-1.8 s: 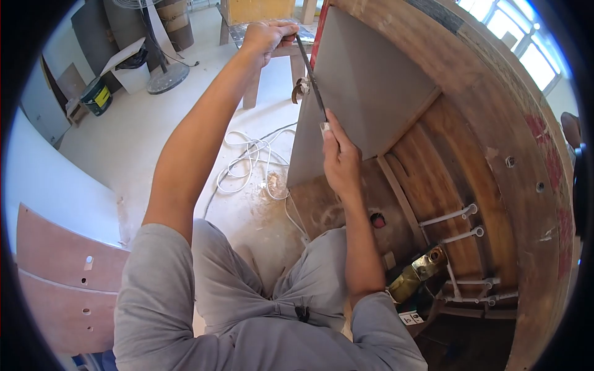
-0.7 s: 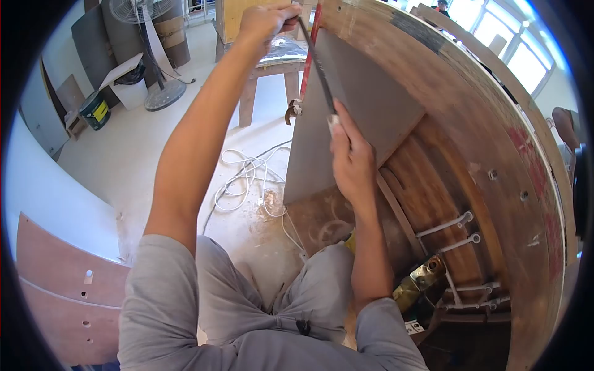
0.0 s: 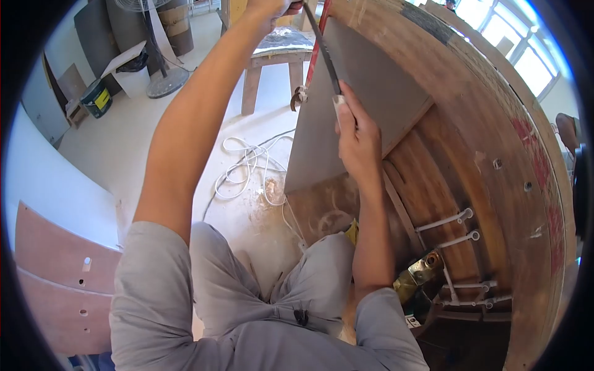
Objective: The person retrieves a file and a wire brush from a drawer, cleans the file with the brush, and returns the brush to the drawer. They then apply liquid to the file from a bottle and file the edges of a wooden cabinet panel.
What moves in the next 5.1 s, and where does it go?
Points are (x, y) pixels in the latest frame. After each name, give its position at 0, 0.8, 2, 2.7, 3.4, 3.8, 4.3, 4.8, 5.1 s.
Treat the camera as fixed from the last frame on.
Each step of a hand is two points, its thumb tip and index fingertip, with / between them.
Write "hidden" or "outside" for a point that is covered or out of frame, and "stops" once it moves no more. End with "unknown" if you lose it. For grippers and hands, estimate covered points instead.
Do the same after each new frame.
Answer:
metal file with white handle: (330, 68) (315, 98) (312, 113) (313, 118) (314, 116) (308, 116) (318, 106) (332, 104) (326, 99)
left hand: outside (297, 30)/(296, 31) (297, 47)/(294, 50) (299, 51)/(296, 56) (296, 51)/(296, 52) (293, 54)/(293, 55) (298, 38)/(298, 41) (304, 27)/(304, 30) (298, 21)/(298, 26)
right hand: (346, 113)/(345, 94) (332, 140)/(331, 123) (321, 148)/(321, 133) (325, 160)/(325, 141) (326, 155)/(325, 138) (324, 154)/(323, 138) (334, 150)/(331, 133) (340, 146)/(338, 130) (336, 142)/(335, 122)

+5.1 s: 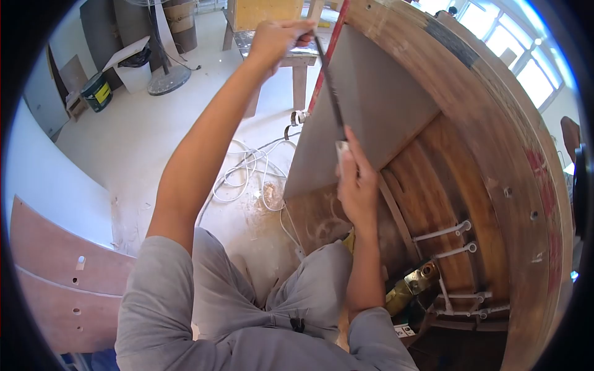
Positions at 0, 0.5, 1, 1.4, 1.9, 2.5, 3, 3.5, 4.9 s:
metal file with white handle: (336, 108) (353, 109) (342, 96) (345, 105) (354, 104) (350, 102) (337, 112) (336, 116) (358, 89)
left hand: (311, 25)/(311, 30) (320, 12)/(322, 18) (278, 11)/(289, 16) (319, 20)/(324, 20) (327, 15)/(336, 21) (324, 14)/(330, 20) (298, 20)/(314, 27) (308, 17)/(312, 25) (317, 9)/(326, 10)
right hand: (344, 153)/(344, 132) (355, 158)/(356, 135) (353, 142)/(352, 121) (358, 157)/(358, 133) (365, 160)/(365, 134) (359, 151)/(360, 129) (363, 156)/(339, 146) (347, 164)/(342, 150) (361, 143)/(368, 115)

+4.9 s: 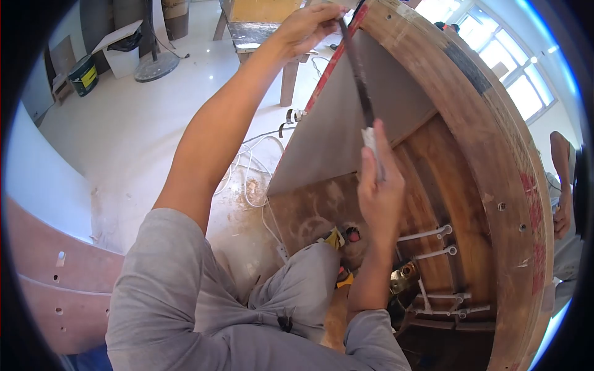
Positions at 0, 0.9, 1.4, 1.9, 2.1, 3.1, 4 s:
metal file with white handle: (363, 95) (333, 116) (310, 118) (320, 144) (322, 147) (305, 138) (311, 151)
left hand: (331, 9)/(338, 11) (308, 40)/(314, 41) (294, 53)/(296, 55) (309, 69)/(306, 75) (311, 72)/(308, 78) (298, 71)/(293, 75) (298, 86)/(297, 87)
right hand: (363, 149)/(373, 122) (337, 162)/(344, 138) (322, 162)/(328, 139) (330, 180)/(321, 177) (331, 183)/(322, 180) (313, 168)/(308, 165) (316, 185)/(310, 185)

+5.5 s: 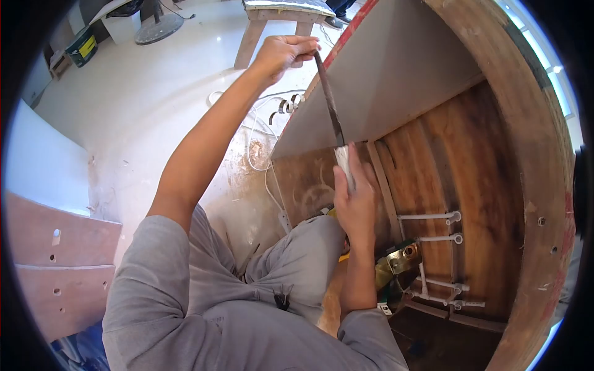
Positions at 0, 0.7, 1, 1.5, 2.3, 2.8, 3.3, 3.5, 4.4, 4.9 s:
metal file with white handle: (334, 117) (324, 106) (321, 87) (346, 65) (363, 58) (332, 111) (315, 104) (342, 109) (320, 150) (317, 136)
left hand: (311, 43)/(313, 43) (305, 33)/(306, 33) (304, 19)/(306, 19) outside outside (314, 37)/(312, 34) (299, 38)/(297, 36) (317, 28)/(314, 24) (305, 67)/(306, 67) (305, 68)/(304, 68)
right hand: (338, 167)/(350, 142) (331, 154)/(344, 129) (335, 136)/(346, 111) (357, 123)/(375, 97) (367, 120)/(387, 94) (332, 157)/(346, 135) (325, 149)/(336, 127) (340, 154)/(355, 132) (334, 184)/(325, 172) (325, 177)/(329, 163)

